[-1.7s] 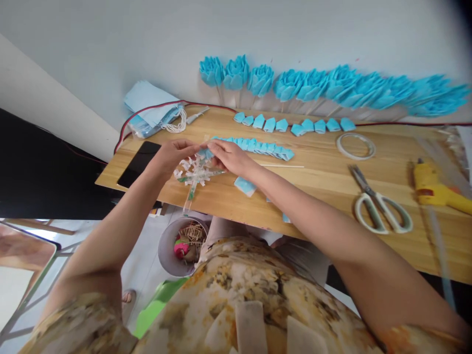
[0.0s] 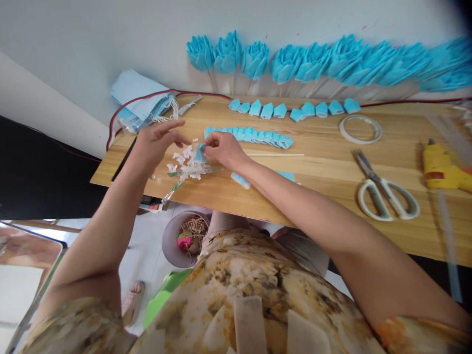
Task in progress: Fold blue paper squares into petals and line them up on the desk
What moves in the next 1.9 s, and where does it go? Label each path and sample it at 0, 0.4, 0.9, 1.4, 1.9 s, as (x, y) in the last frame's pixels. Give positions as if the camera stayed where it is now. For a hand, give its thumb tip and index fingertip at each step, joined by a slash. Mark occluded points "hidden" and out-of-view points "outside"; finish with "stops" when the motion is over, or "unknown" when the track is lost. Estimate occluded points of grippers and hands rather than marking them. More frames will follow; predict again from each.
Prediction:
small blue paper scrap: (200, 152) (198, 143) (196, 154) (196, 154) hidden
left hand: (183, 131)/(186, 124) (188, 131)/(188, 124) (189, 138)/(196, 132) (180, 137)/(190, 130) (228, 140)/(234, 140)
right hand: (203, 149)/(203, 148) (204, 148)/(200, 138) (206, 146)/(203, 154) (228, 127)/(221, 130) (297, 156)/(295, 160)

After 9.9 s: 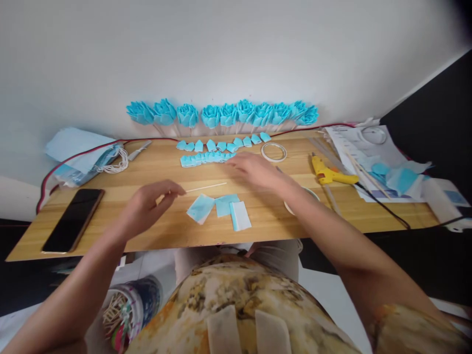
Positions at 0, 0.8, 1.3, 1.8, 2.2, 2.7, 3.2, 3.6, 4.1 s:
left hand: (176, 192)/(181, 194) (198, 150)/(201, 147) (213, 150)/(215, 145) unknown
right hand: (233, 169)/(223, 166) (255, 158)/(250, 146) (222, 150)/(221, 137) (232, 148)/(218, 132) (236, 153)/(228, 138) (235, 151)/(231, 141) (239, 145)/(236, 146) (241, 145)/(233, 142) (283, 157)/(274, 150)

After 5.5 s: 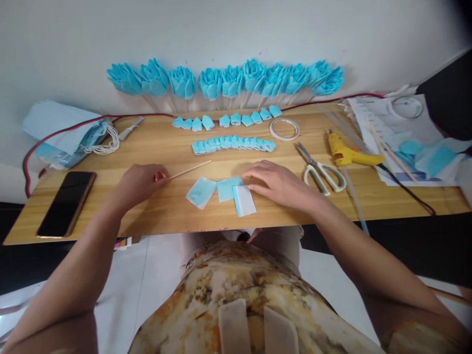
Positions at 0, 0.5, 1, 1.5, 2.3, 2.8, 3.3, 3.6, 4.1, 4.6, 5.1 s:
thin wooden skewer: (179, 174) (168, 173) stops
blue square with white back: (228, 189) (228, 189) (228, 189) (228, 189) (239, 163) (232, 165) (229, 166) (231, 167) (231, 165) (232, 159) (226, 157)
white square with blue stripe: (244, 201) (244, 201) (263, 163) (272, 189) stops
left hand: (167, 176)/(166, 180) (224, 188)/(223, 193) (235, 150)/(234, 155) (220, 158)/(221, 162) (216, 152)/(217, 156) (225, 161)/(217, 172) (224, 162)/(217, 172) (226, 164)/(221, 173) (224, 161)/(218, 171) (220, 154)/(214, 167) (220, 155)/(210, 163)
right hand: (248, 184)/(242, 180) (248, 189)/(251, 191) (270, 157)/(269, 143) (265, 159)/(255, 155) (242, 148)/(240, 150) (235, 154)/(234, 157) (233, 152)/(227, 156) (236, 154)/(232, 159) (236, 141)/(232, 159) (234, 149)/(238, 156) (236, 140)/(234, 157)

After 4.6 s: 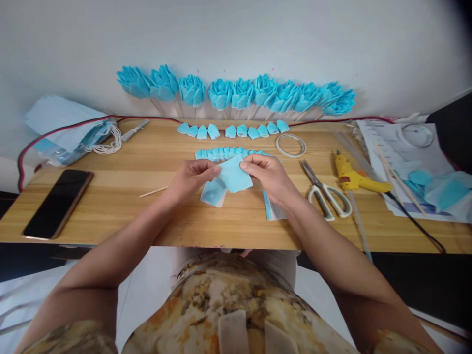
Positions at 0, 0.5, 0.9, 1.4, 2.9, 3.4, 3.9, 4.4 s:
pale blue square with white edges: (214, 194) (214, 194) (214, 194) (214, 194) (214, 194) (214, 194) (214, 167) (208, 148)
blue square with white back: (235, 174) (228, 172) (228, 169) (237, 164) (247, 203) (237, 203) stops
left hand: (223, 169)/(215, 180) (223, 170)/(212, 175) (219, 166)/(211, 173) (229, 183)/(236, 154) (207, 160)/(211, 143) (205, 161)/(211, 148) (200, 145)/(216, 154) (207, 154)/(206, 168)
right hand: (237, 165)/(241, 171) (241, 156)/(237, 172) (236, 165)/(238, 171) (242, 158)/(243, 165) (245, 186)/(248, 194) (222, 182)/(225, 180) (228, 162)/(231, 164) (234, 154)/(234, 161)

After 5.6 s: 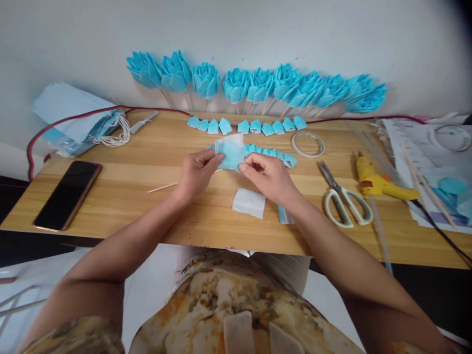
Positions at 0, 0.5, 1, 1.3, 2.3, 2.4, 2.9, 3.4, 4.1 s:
pale blue square with white edges: (230, 152) (229, 153) (235, 159) (237, 160) (239, 159) (240, 157) (233, 164) (232, 159) (241, 157)
left hand: (225, 155)/(212, 172) (230, 156)/(214, 173) (233, 159)/(225, 173) (233, 160)/(234, 161) (231, 160)/(233, 154) (227, 155)/(233, 159) (228, 154)/(224, 167) (228, 154)/(225, 165) (235, 162)/(225, 172)
right hand: (239, 166)/(248, 174) (242, 165)/(248, 174) (236, 165)/(250, 176) (238, 169)/(244, 174) (244, 155)/(250, 165) (243, 158)/(253, 167) (238, 167)/(256, 174) (240, 161)/(230, 155) (242, 162)/(243, 165)

